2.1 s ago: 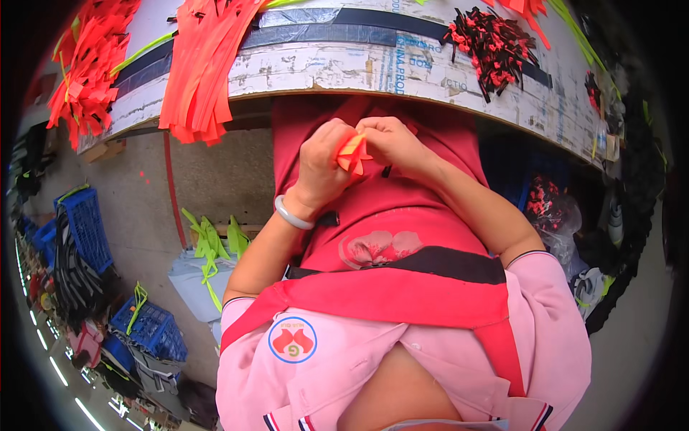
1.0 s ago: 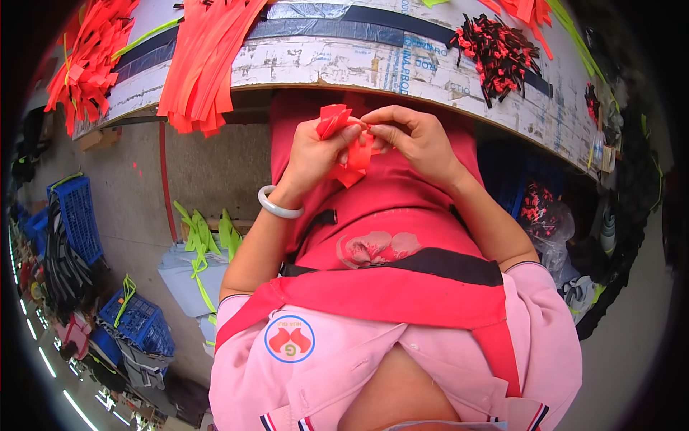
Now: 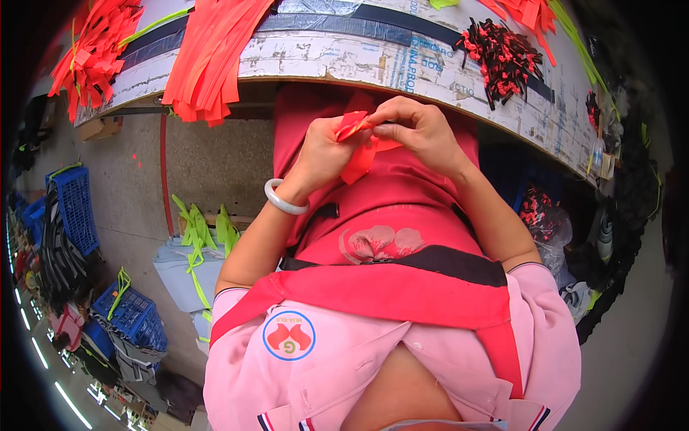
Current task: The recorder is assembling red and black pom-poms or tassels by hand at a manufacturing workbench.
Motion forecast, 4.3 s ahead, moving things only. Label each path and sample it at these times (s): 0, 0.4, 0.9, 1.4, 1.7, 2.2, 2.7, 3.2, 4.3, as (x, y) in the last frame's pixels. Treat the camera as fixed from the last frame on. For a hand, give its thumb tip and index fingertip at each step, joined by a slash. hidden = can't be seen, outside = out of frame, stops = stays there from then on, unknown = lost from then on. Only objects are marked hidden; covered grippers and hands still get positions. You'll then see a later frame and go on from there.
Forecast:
bunch of red fabric strips: (354, 143) (351, 142) (342, 136) (339, 134) (341, 135) (334, 129) (335, 129) (338, 137) (343, 150)
red fabric strip with black pull tab: (370, 126) (366, 125) (362, 120) (352, 138) (356, 136) (349, 130) (352, 137) (366, 127) (363, 144)
left hand: (369, 134)/(373, 132) (363, 131)/(368, 129) (357, 120)/(363, 116) (353, 119)/(359, 115) (354, 120)/(360, 118) (346, 111)/(355, 113) (352, 119)/(359, 117) (356, 123)/(358, 118) (357, 134)/(359, 132)
right hand: (382, 128)/(375, 117) (377, 126)/(369, 121) (370, 138)/(363, 129) (386, 106)/(376, 104) (386, 107)/(378, 112) (371, 115)/(368, 120) (374, 119)/(372, 126) (373, 116)/(366, 112) (363, 135)/(368, 125)

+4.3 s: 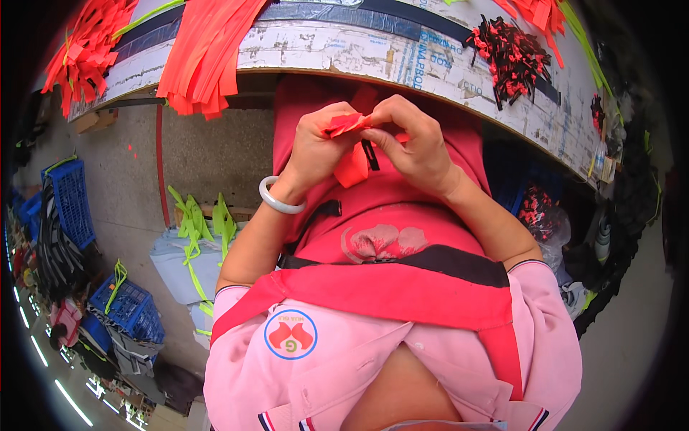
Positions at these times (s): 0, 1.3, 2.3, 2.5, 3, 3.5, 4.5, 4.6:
bunch of red fabric strips: (348, 145) (342, 134) (314, 130) (312, 123) (352, 131) (352, 118) (364, 129) (368, 128)
red fabric strip with black pull tab: (368, 140) (369, 125) outside stops
left hand: (363, 130)/(364, 128) (362, 125)/(361, 118) (310, 90)/(314, 84) (311, 77)/(317, 74) (363, 105)/(361, 104) (359, 91)/(361, 95) (378, 119)/(374, 123) (380, 120)/(376, 124)
right hand: (369, 131)/(376, 122) (373, 130)/(378, 122) (303, 41)/(290, 46) (333, 145)/(323, 131) (352, 87)/(338, 74) (387, 89)/(380, 85) (505, 80)/(518, 80) (509, 83)/(526, 84)

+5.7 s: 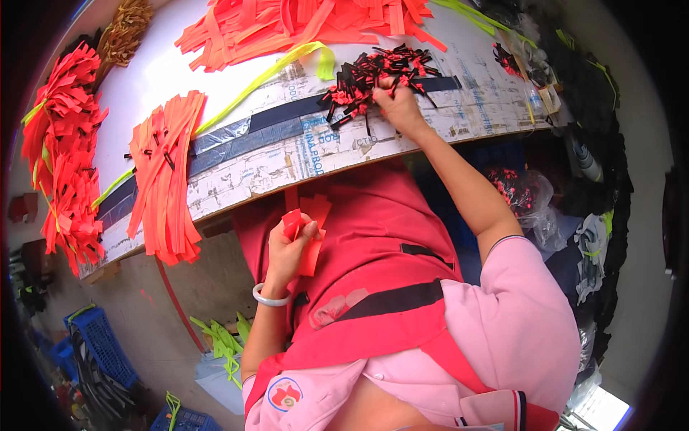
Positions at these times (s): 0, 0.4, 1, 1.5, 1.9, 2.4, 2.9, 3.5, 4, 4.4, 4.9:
bunch of red fabric strips: (305, 232) (303, 230) (292, 221) (298, 237) (287, 233) (279, 237) (287, 240) (285, 240) (286, 242) (290, 243) (292, 241)
handful of black pull tabs: (384, 88) (391, 94) (322, 182) (320, 198) (324, 206) (330, 205) (328, 203) (323, 203) (321, 210) stops
left hand: (313, 224)/(311, 228) (312, 222)/(311, 225) (294, 198)/(297, 191) (309, 218)/(314, 210) (287, 211)/(287, 199) (276, 216)/(276, 206) (288, 224)/(285, 210) (281, 220)/(280, 202) (288, 222)/(292, 214) (293, 222)/(296, 216) (296, 221)/(300, 215)
right hand: (373, 90)/(374, 91) (394, 66)/(386, 78) (300, 183)/(292, 181) (307, 174)/(300, 192) (295, 197)/(305, 208) (304, 192)/(296, 205) (302, 190)/(292, 200) (298, 198)/(291, 200) (295, 204)/(292, 209) (293, 207)/(296, 212) (293, 209)/(302, 210)

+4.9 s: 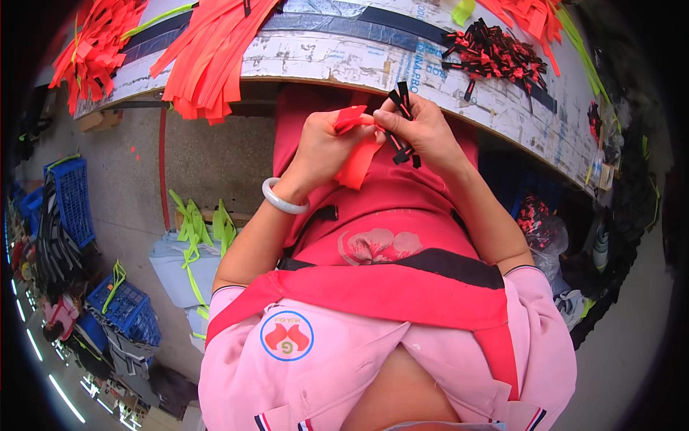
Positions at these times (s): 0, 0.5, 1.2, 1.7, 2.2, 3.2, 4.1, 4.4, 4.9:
bunch of red fabric strips: (353, 147) (351, 145) (349, 146) (350, 149) (352, 149) (347, 147) (336, 141) (330, 149) (307, 155)
handful of black pull tabs: (403, 129) (401, 130) (401, 133) (400, 132) (399, 132) (401, 133) (397, 138) (398, 119) (401, 113)
left hand: (371, 128)/(377, 125) (368, 126)/(374, 122) (366, 126)/(372, 124) (368, 130)/(373, 126) (368, 129)/(374, 125) (367, 129)/(372, 130) (351, 116)/(359, 103) (335, 120)/(341, 113) (293, 121)/(303, 117)
right hand: (378, 115)/(382, 121) (379, 110)/(379, 118) (381, 111)/(380, 121) (378, 113)/(380, 120) (376, 115)/(378, 120) (379, 114)/(379, 121) (378, 122)/(372, 125) (385, 118)/(387, 118) (391, 113)/(397, 104)

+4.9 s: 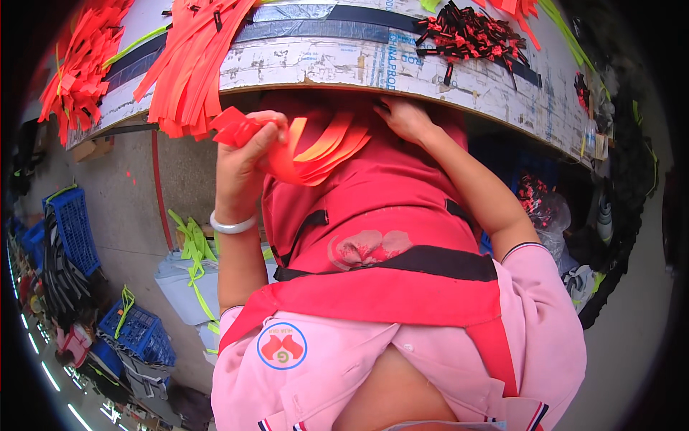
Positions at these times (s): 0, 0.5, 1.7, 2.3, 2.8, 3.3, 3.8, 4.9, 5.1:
bunch of red fabric strips: (289, 159) (263, 185) (322, 147) (323, 147) (311, 136) (310, 133) (311, 137) (311, 141) (315, 142)
handful of black pull tabs: (383, 107) (364, 110) (394, 109) (385, 113) (408, 107) (377, 108) (370, 110) stops
red fabric strip with black pull tab: hidden hidden (353, 112) (348, 113) (343, 123) (341, 127) (342, 133) (340, 139) (329, 128)
left hand: (270, 127)/(280, 123) (220, 147)/(233, 138) (345, 121)/(352, 114) (344, 111)/(352, 103) (325, 105)/(328, 98) (320, 109)/(326, 102) (321, 110)/(327, 106) (327, 123)/(332, 123) (329, 117)/(335, 116)
right hand: (373, 108)/(378, 98) (356, 115)/(357, 108) (365, 107)/(354, 108) (361, 103)/(353, 106) (381, 89)/(365, 98) (350, 111)/(347, 111) (348, 122)/(349, 120) (348, 120)/(340, 114) (350, 115)/(343, 110)

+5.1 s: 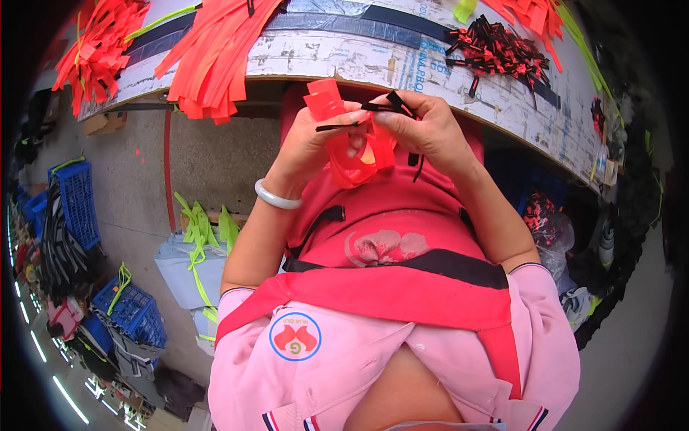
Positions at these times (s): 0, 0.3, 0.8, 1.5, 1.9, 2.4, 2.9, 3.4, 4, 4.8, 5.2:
bunch of red fabric strips: (342, 138) (346, 138) (346, 139) (349, 141) (356, 145) (353, 143) (355, 147) (359, 149) (365, 146) (365, 136) (315, 147)
handful of black pull tabs: (401, 116) (404, 117) (403, 121) (415, 112) (422, 111) (412, 133) (408, 139) (405, 136) (408, 128) (363, 42) (335, 2)
red fabric strip with black pull tab: (358, 126) (358, 127) (361, 137) (375, 119) (382, 128) (374, 128) (373, 133) (376, 134) (380, 130) (385, 141) (296, 11)
left hand: (360, 115)/(365, 115) (355, 106)/(362, 106) (360, 116)/(362, 113) (371, 128)/(371, 125) (374, 137)/(374, 132) (371, 134)/(378, 125) (371, 140)/(379, 132) (375, 138)/(383, 131) (378, 134)/(383, 126) (377, 139)/(378, 135) (317, 115)/(320, 112)
right hand: (381, 116)/(374, 110) (386, 119)/(386, 124) (383, 129)/(386, 132) (408, 104)/(393, 102) (394, 115)/(392, 109) (380, 139)/(384, 126) (378, 141)/(384, 130) (377, 141)/(383, 131) (380, 137)/(384, 126) (374, 149)/(374, 138) outside/(299, 2)

